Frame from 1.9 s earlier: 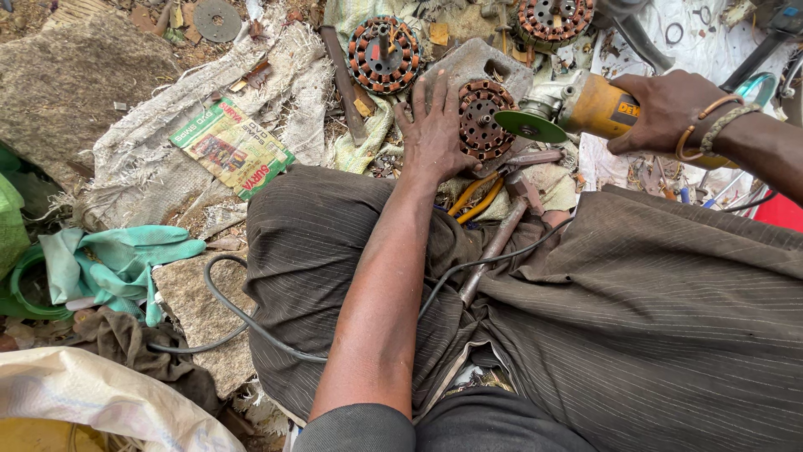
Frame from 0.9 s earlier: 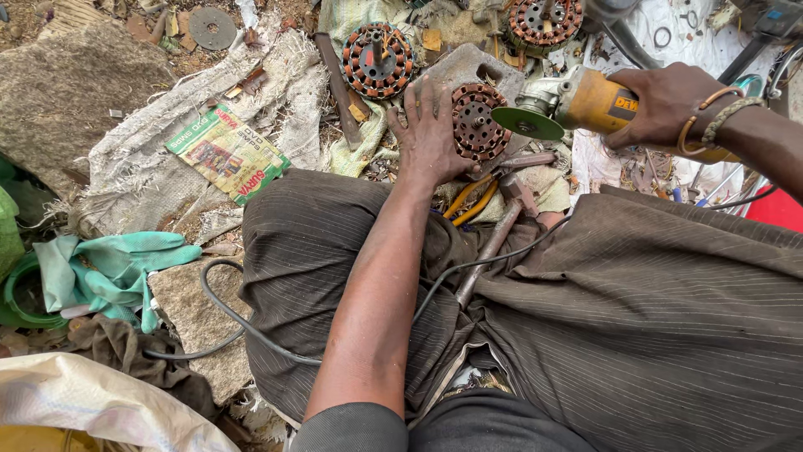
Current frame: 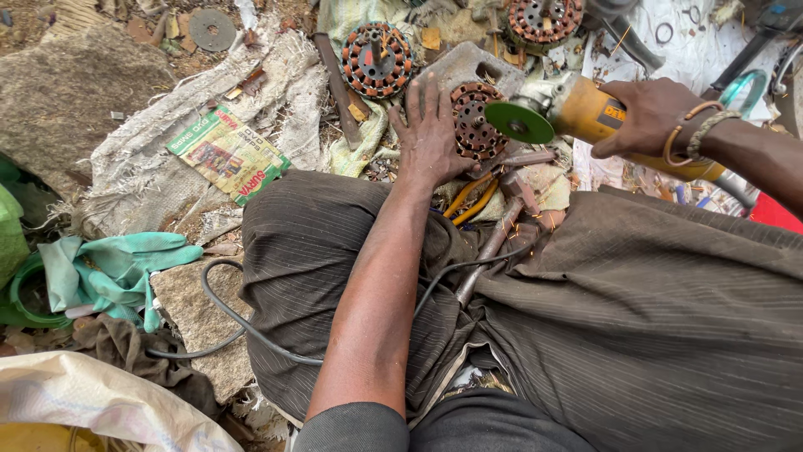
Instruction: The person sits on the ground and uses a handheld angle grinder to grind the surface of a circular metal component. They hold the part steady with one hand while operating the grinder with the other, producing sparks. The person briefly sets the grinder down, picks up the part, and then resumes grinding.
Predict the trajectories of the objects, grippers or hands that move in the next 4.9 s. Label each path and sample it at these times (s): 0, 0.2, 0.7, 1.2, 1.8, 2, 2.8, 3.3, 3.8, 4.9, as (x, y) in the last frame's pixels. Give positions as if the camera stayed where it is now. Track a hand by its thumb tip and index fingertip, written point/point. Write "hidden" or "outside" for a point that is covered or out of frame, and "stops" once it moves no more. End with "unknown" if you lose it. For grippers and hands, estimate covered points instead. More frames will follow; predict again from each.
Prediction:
left hand: (477, 172)/(444, 86) (485, 176)/(458, 78) (481, 172)/(441, 90) (481, 172)/(437, 93) (481, 169)/(443, 92) (481, 169)/(440, 87) (477, 167)/(436, 84) (478, 167)/(435, 84) (490, 169)/(437, 88) (477, 164)/(430, 88)
right hand: (601, 155)/(604, 104) (615, 150)/(617, 97) (614, 150)/(620, 99) (609, 156)/(619, 103) (605, 158)/(616, 102) (611, 155)/(622, 104) (606, 152)/(611, 99) (597, 154)/(604, 96) (606, 148)/(613, 87) (601, 152)/(610, 98)

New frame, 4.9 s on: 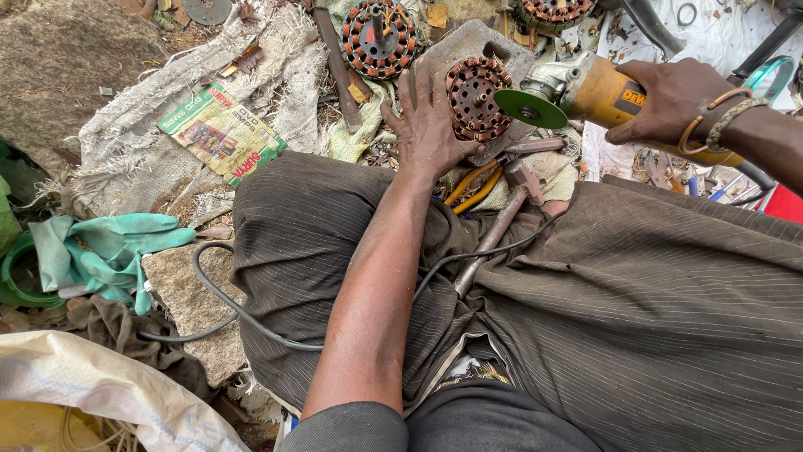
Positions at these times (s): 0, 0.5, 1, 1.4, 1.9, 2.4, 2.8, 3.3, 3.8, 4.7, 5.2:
yellow angle grinder with green disc: (607, 94) (607, 97) (627, 88) (611, 93) (604, 98) (611, 101) (629, 87) (602, 95) (602, 101) (615, 91) (604, 97)
left hand: (483, 152)/(436, 70) (480, 150)/(436, 68) (489, 156)/(455, 58) (484, 151)/(440, 62) (487, 151)/(443, 67) (488, 151)/(444, 67) (484, 151)/(447, 56) (484, 152)/(439, 64) (487, 150)/(439, 68) (486, 151)/(443, 59) (474, 155)/(439, 71)
right hand: (612, 142)/(626, 85) (609, 144)/(620, 88) (624, 137)/(642, 84) (613, 141)/(631, 89) (604, 146)/(618, 91) (611, 148)/(626, 97) (627, 138)/(649, 94) (602, 143)/(615, 87) (597, 151)/(611, 104) (616, 139)/(636, 89) (606, 146)/(619, 90)

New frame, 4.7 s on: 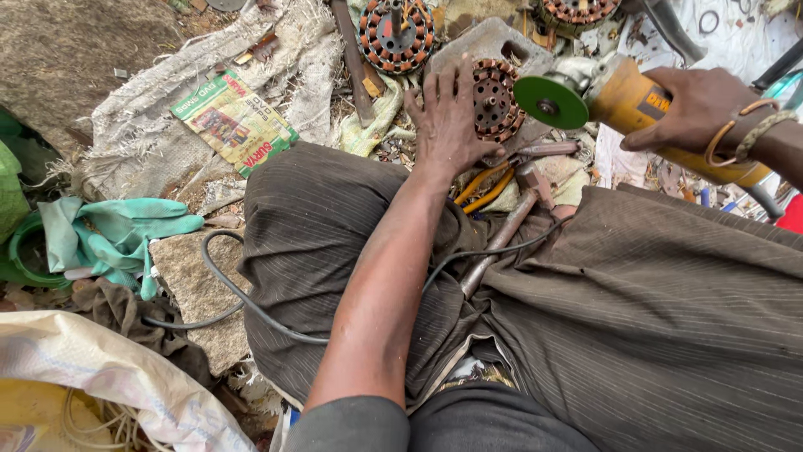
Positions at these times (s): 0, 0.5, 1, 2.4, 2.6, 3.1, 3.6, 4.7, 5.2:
yellow angle grinder with green disc: (630, 97) (618, 102) (616, 108) (621, 111) (621, 113) (648, 97) (627, 110) (645, 103) (617, 106)
right hand: (629, 146)/(651, 96) (618, 153)/(635, 96) (610, 159)/(625, 106) (618, 162)/(631, 98) (617, 164)/(628, 99) (640, 148)/(668, 105) (623, 159)/(643, 105) (637, 155)/(665, 112) (615, 156)/(632, 101)

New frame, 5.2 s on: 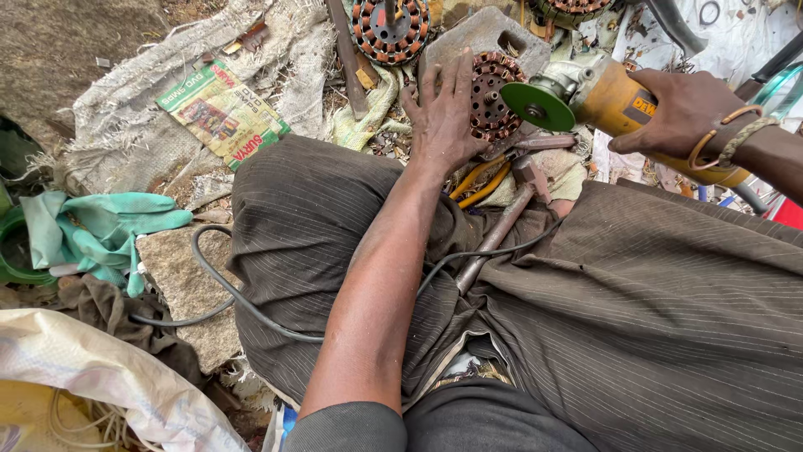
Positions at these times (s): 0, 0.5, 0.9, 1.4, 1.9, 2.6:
yellow angle grinder with green disc: (616, 99) (614, 107) (649, 93) (626, 93) (616, 92) (611, 95)
right hand: (613, 150)/(631, 95) (608, 157)/(631, 106) (638, 145)/(670, 104) (622, 146)/(648, 97) (615, 146)/(630, 84) (613, 144)/(628, 84)

